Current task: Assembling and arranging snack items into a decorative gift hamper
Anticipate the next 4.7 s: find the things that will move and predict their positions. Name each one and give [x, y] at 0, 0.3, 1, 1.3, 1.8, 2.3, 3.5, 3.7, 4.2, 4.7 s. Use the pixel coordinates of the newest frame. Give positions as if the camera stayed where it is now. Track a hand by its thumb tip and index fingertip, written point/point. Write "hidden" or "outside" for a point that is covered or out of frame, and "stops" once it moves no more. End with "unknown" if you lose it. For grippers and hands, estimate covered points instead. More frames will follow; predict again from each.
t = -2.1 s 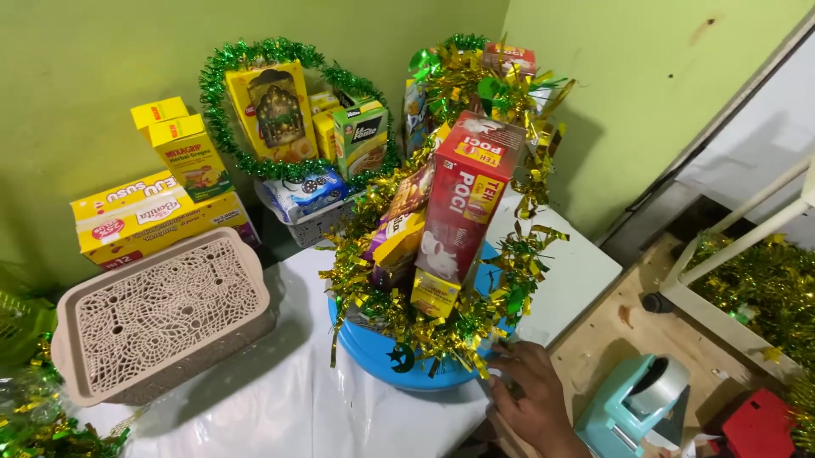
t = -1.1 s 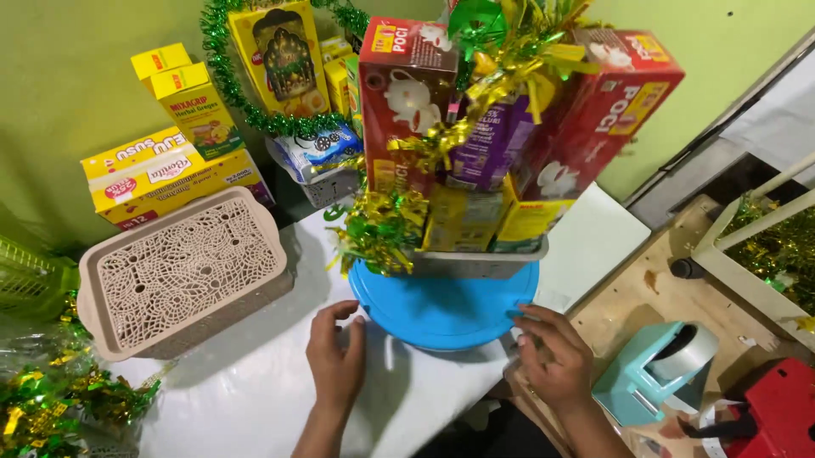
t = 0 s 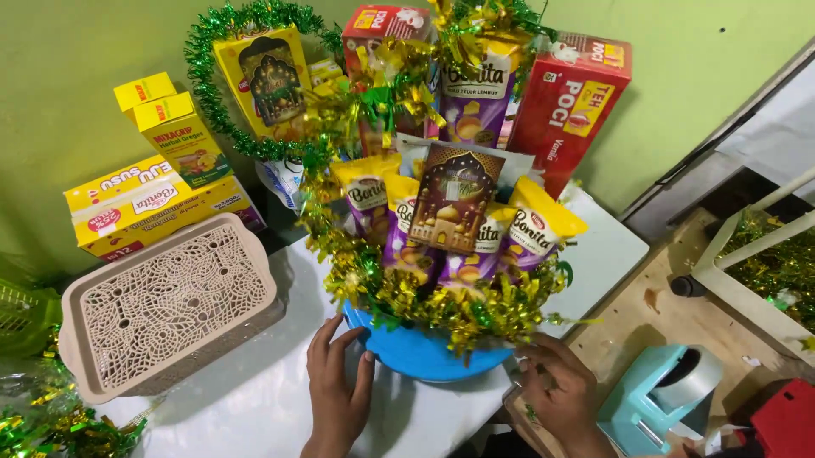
gold tinsel gift hamper: [452, 210] [459, 210] [461, 199] [465, 205] [455, 231] [462, 209] [443, 215] [446, 215] [439, 222] [446, 222]
blue round turntable: [430, 312] [432, 311] [441, 303] [434, 302] [435, 307] [433, 310] [441, 319] [440, 318] [433, 282] [433, 282]
left hand: [367, 353]/[362, 331] [369, 355]/[365, 332] [367, 355]/[355, 334] [366, 354]/[361, 332] [362, 353]/[356, 330] [361, 351]/[357, 329] [365, 351]/[355, 333] [358, 349]/[352, 322] [304, 285]/[319, 270] [330, 268]/[346, 253]
right hand: [531, 360]/[520, 347] [534, 356]/[529, 337] [507, 388]/[490, 374] [497, 390]/[483, 380] [529, 363]/[520, 348] [538, 349]/[534, 329] [510, 369]/[501, 360] [501, 383]/[494, 375] [588, 298]/[560, 285] [579, 238]/[535, 238]

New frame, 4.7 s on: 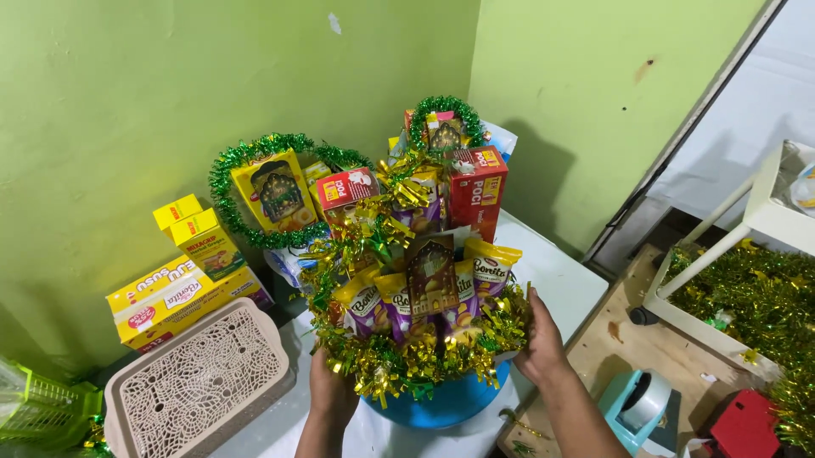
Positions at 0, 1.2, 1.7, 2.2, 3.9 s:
gold tinsel gift hamper: [423, 286] [579, 178] [558, 195] [552, 210] [548, 201]
left hand: [332, 336]/[345, 322] [464, 197]/[472, 210] [480, 205]/[491, 214] [473, 218]/[490, 224] outside
right hand: [528, 289]/[497, 292] [637, 230]/[630, 233] [610, 244]/[599, 243] [610, 259]/[598, 262] unknown

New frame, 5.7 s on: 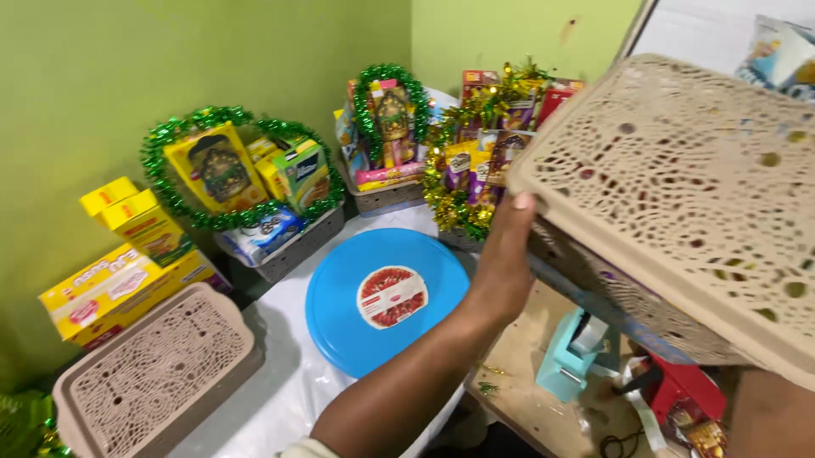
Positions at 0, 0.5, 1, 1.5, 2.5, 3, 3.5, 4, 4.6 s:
beige plastic basket: [662, 261] [399, 297] [384, 295] [369, 292] stops
beige lace-pattern lid: [681, 197] [401, 267] [384, 276] [368, 273] outside [303, 456] stops
yellow-green Mixagrip box: hidden hidden hidden hidden [413, 268] [417, 258] [336, 253] [60, 396] outside
yellow-green Mixagrip box: hidden hidden hidden hidden hidden hidden [399, 260] [402, 259] [387, 238]
left hand: [537, 189]/[537, 172] [301, 321]/[315, 291] [301, 334]/[309, 304] [274, 350]/[265, 322] [219, 429]/[206, 411] [455, 282]/[405, 228] [332, 298]/[314, 231] [119, 401]/[41, 402] [251, 332]/[197, 290]

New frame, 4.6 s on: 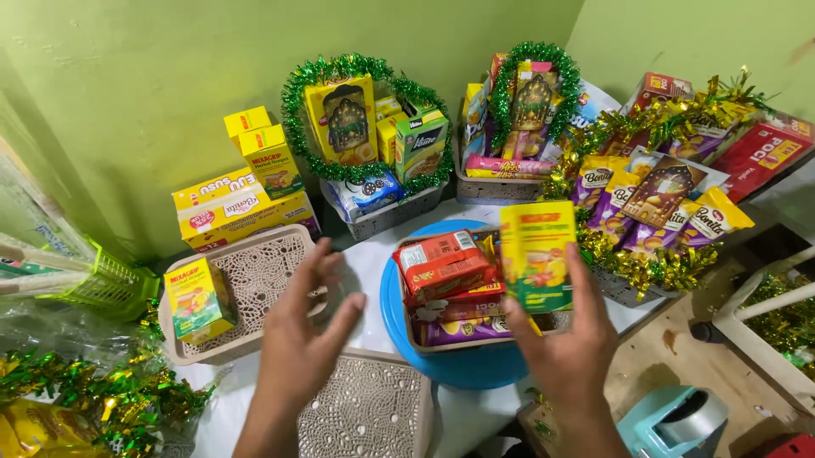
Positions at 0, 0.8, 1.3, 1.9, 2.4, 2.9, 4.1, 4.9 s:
yellow-green Mixagrip box: [540, 257] [247, 265] [218, 286] stops
red-orange snack packet: [443, 265] [435, 264] [379, 292] [205, 265] [181, 274] stops
red Teh Poci tea box: [458, 307] [458, 307] [448, 294] [440, 286] [433, 297] [259, 239] [295, 259] [295, 259]
pair of purple Bonita snack packs: [466, 331] [466, 331] [466, 331] [466, 331] [466, 331] [428, 304] [462, 317] [261, 245]
bunch of pink snack sticks: hidden [500, 255] [500, 255] [500, 255] [500, 255] [500, 255] [500, 255] [456, 291]
left hand: [360, 299]/[319, 239] [271, 269]/[227, 245] [373, 311]/[372, 257] [218, 314]/[212, 271] [429, 354]/[415, 263] [279, 258]/[245, 229] [453, 358]/[442, 272] [282, 262]/[230, 230]
right hand: [506, 303]/[565, 252] [446, 305]/[437, 244] [405, 312]/[392, 265] [452, 318]/[445, 259] [455, 320]/[429, 264] [452, 321]/[443, 270] [498, 325]/[464, 294] [485, 318]/[472, 258]

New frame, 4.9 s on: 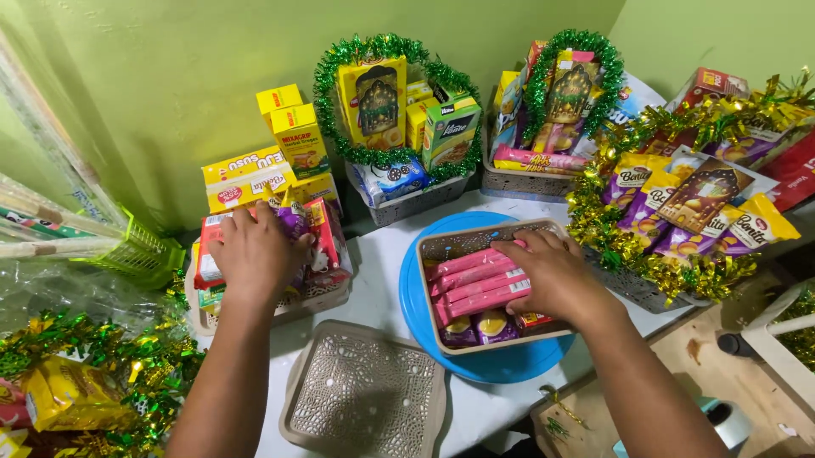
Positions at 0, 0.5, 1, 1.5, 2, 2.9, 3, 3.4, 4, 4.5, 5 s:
beige lace-pattern lid: [364, 394] [364, 394] [364, 394] [364, 394] [364, 394] [364, 394] [364, 394] [366, 399] [334, 457] [248, 433] [479, 323]
pair of purple Bonita snack packs: [290, 224] [302, 244] stops
bunch of pink snack sticks: [481, 282] [469, 259] [187, 206] [231, 242] stops
red Teh Poci tea box: [535, 318] [535, 318] [520, 282] [507, 250] [267, 363] stops
pair of purple Bonita snack packs: [478, 328] [478, 328] [478, 328] [478, 328] [478, 328] [486, 287] [467, 303] [453, 290] [358, 349] [343, 375] [335, 390]
left hand: [308, 242]/[259, 207] [438, 331]/[399, 248] [174, 214]/[165, 209] [300, 280]/[257, 217] [267, 387]/[244, 354] [390, 354]/[385, 329] [391, 351]/[389, 326] outside/[401, 410] outside outside [495, 374]/[518, 353]
right hand: [508, 312]/[498, 251] [519, 306]/[488, 257] [509, 289]/[522, 252] [511, 295]/[505, 227] [486, 290]/[492, 263] [502, 303]/[484, 235] [473, 333]/[471, 261] [474, 326]/[462, 280] [397, 366]/[370, 314] [343, 404]/[331, 378] [526, 442]/[520, 420]

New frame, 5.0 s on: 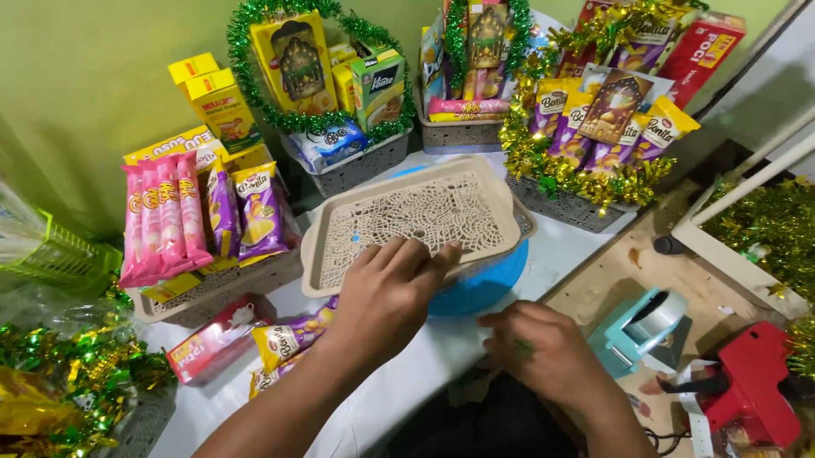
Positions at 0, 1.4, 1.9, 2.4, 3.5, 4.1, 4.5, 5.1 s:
beige plastic basket: [452, 239] [447, 244] [450, 243] [441, 238] [435, 231] [441, 226] [445, 214] [452, 218]
beige lace-pattern lid: [414, 223] [450, 221] [449, 219] [439, 217] [434, 212] [442, 203] [448, 192] [453, 192]
left hand: [439, 272]/[456, 247] [420, 291]/[369, 235] [402, 280]/[361, 233] [386, 276]/[342, 232] [389, 275]/[381, 247] [411, 276]/[412, 264] [372, 268]/[364, 251] [386, 277]/[370, 254]
right hand: [486, 345]/[477, 327] [535, 220]/[532, 211] [526, 232]/[539, 198] [548, 241]/[537, 207] [514, 269]/[519, 247] [491, 273]/[523, 232] [518, 289]/[497, 278] [529, 264]/[546, 239]

